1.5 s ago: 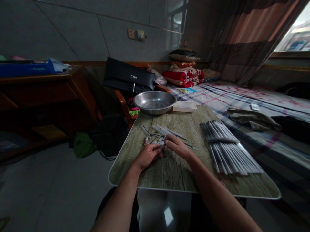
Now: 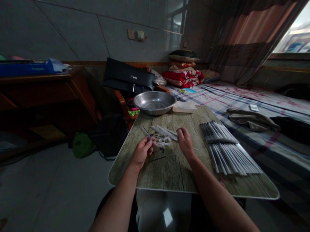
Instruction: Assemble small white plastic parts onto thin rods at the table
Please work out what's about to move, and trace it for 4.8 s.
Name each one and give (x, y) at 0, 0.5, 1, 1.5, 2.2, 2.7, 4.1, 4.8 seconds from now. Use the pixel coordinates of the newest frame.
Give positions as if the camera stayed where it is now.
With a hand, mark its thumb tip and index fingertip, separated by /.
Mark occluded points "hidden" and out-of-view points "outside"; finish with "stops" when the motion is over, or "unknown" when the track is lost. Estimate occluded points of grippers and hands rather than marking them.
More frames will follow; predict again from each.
white pen barrel: (149, 140) (146, 146) (138, 149) (139, 149) (145, 138) (150, 138) (163, 148) (165, 148)
left hand: (154, 141)/(155, 139) (150, 139)/(148, 134) (137, 136)/(139, 136) (137, 137)/(139, 135) (143, 139)/(144, 138) (146, 138)/(146, 137) (161, 150)/(161, 153) (163, 151)/(162, 155)
right hand: (178, 131)/(176, 133) (178, 136)/(175, 137) (169, 141)/(166, 140) (166, 144)/(164, 142) (167, 140)/(164, 137) (168, 136)/(171, 135) (171, 142)/(169, 144) (171, 143)/(169, 144)

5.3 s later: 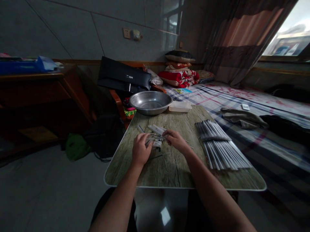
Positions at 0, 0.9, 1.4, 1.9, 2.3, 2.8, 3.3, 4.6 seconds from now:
white pen barrel: (157, 137) (234, 160) hidden hidden hidden hidden hidden hidden
left hand: (153, 141)/(152, 135) (149, 141)/(147, 134) (144, 139)/(142, 133) (138, 136)/(137, 132) (138, 136)/(137, 132) (141, 136)/(140, 133) (144, 134)/(145, 136) (143, 139)/(145, 136)
right hand: (166, 136)/(163, 136) (237, 159)/(236, 162) (225, 153)/(222, 153) (171, 137)/(168, 139) (170, 135)/(170, 135) (169, 134)/(169, 135) (160, 137)/(159, 137) (170, 132)/(168, 133)

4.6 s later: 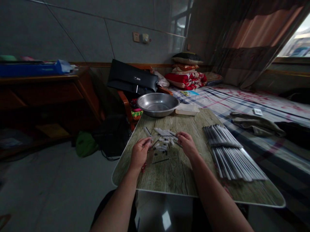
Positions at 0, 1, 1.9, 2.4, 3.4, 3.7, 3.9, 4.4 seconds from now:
white pen barrel: (148, 141) (151, 146) (142, 136) (154, 145) (160, 146) stops
thin dark pen refill: (177, 143) (164, 140) hidden hidden hidden hidden hidden hidden
left hand: (150, 141)/(152, 138) (152, 145)/(156, 144) (146, 141)/(140, 128) (158, 147)/(158, 142) (164, 148)/(165, 150) (162, 149)/(163, 152) stops
right hand: (177, 136)/(176, 137) (178, 134)/(176, 136) (154, 162)/(149, 160) (165, 142)/(165, 139) (165, 144)/(164, 141) (163, 146)/(162, 144) (162, 146)/(161, 146) (164, 144)/(163, 145)

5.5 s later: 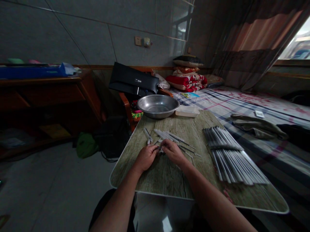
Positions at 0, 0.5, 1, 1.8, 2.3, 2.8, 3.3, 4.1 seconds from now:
white pen barrel: (159, 147) (159, 147) (156, 147) (143, 148) (150, 146) (149, 141) (151, 141) (155, 146)
left hand: (159, 149)/(161, 152) (159, 150)/(163, 152) (158, 148)/(161, 146) (142, 137)/(144, 137) (145, 137)/(147, 139) (145, 139)/(145, 139) (147, 139)/(146, 139) (153, 137)/(158, 146)
right hand: (163, 147)/(161, 148) (163, 146)/(162, 149) (166, 141)/(165, 146) (165, 149)/(166, 148) (165, 149)/(165, 147) (167, 143)/(165, 142) (167, 143)/(165, 142) (165, 147)/(163, 145)

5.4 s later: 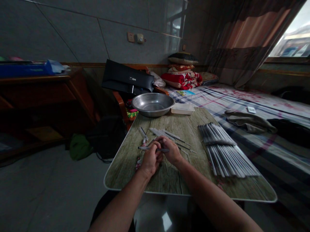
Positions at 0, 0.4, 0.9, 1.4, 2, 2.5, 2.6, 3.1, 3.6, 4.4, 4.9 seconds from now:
white pen barrel: (153, 149) (152, 148) (158, 146) (230, 148) (238, 163) hidden hidden hidden hidden hidden hidden
white pen barrel: hidden hidden hidden hidden hidden hidden hidden (158, 150) (153, 150) (143, 148) (145, 145)
thin dark pen refill: (151, 157) (151, 157) (151, 157) (151, 157) (151, 157) (151, 157) (151, 157) (151, 157) (151, 157) (151, 157) (164, 150)
left hand: (160, 145)/(158, 148) (156, 144)/(157, 144) (163, 153)/(160, 149) (158, 168)/(159, 166) (162, 164)/(163, 161) (162, 162)/(163, 160) (160, 160)/(161, 158) (156, 154)/(158, 151) (158, 152)/(159, 151) (140, 136)/(142, 134) (149, 145)/(152, 141)
right hand: (164, 140)/(157, 142) (160, 141)/(155, 142) (171, 156)/(170, 158) (233, 155)/(236, 160) (239, 164)/(246, 172) (231, 157)/(237, 162) (225, 153)/(227, 156) (176, 145)/(171, 141) (174, 141)/(174, 140) (168, 150)/(165, 149) (172, 149)/(170, 150)

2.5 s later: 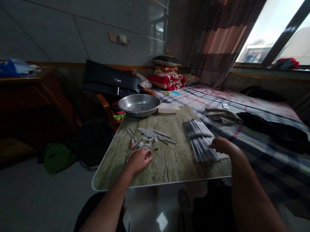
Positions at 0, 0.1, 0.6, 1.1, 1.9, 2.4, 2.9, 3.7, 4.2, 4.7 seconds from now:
white pen barrel: hidden hidden (147, 148) (142, 148) (131, 147) (133, 144) (136, 144) (146, 155) (145, 151) (142, 148)
thin dark pen refill: hidden hidden hidden hidden (144, 153) (153, 146) (155, 138) (159, 146) hidden hidden
left hand: (151, 158)/(152, 157) (149, 156)/(149, 155) (145, 152)/(147, 149) (146, 150)/(148, 149) (128, 136)/(130, 134) (137, 142)/(140, 140) (143, 145)/(146, 141) (149, 158)/(154, 154) (149, 154)/(152, 144) (145, 149)/(149, 144)
right hand: (209, 146)/(213, 150) (204, 143)/(205, 145) (164, 141)/(159, 138) (162, 138)/(162, 138) (156, 146)/(153, 146) (159, 146)/(157, 147) (169, 139)/(167, 138) (168, 135)/(169, 136) (148, 146)/(151, 151) (155, 149)/(154, 148)

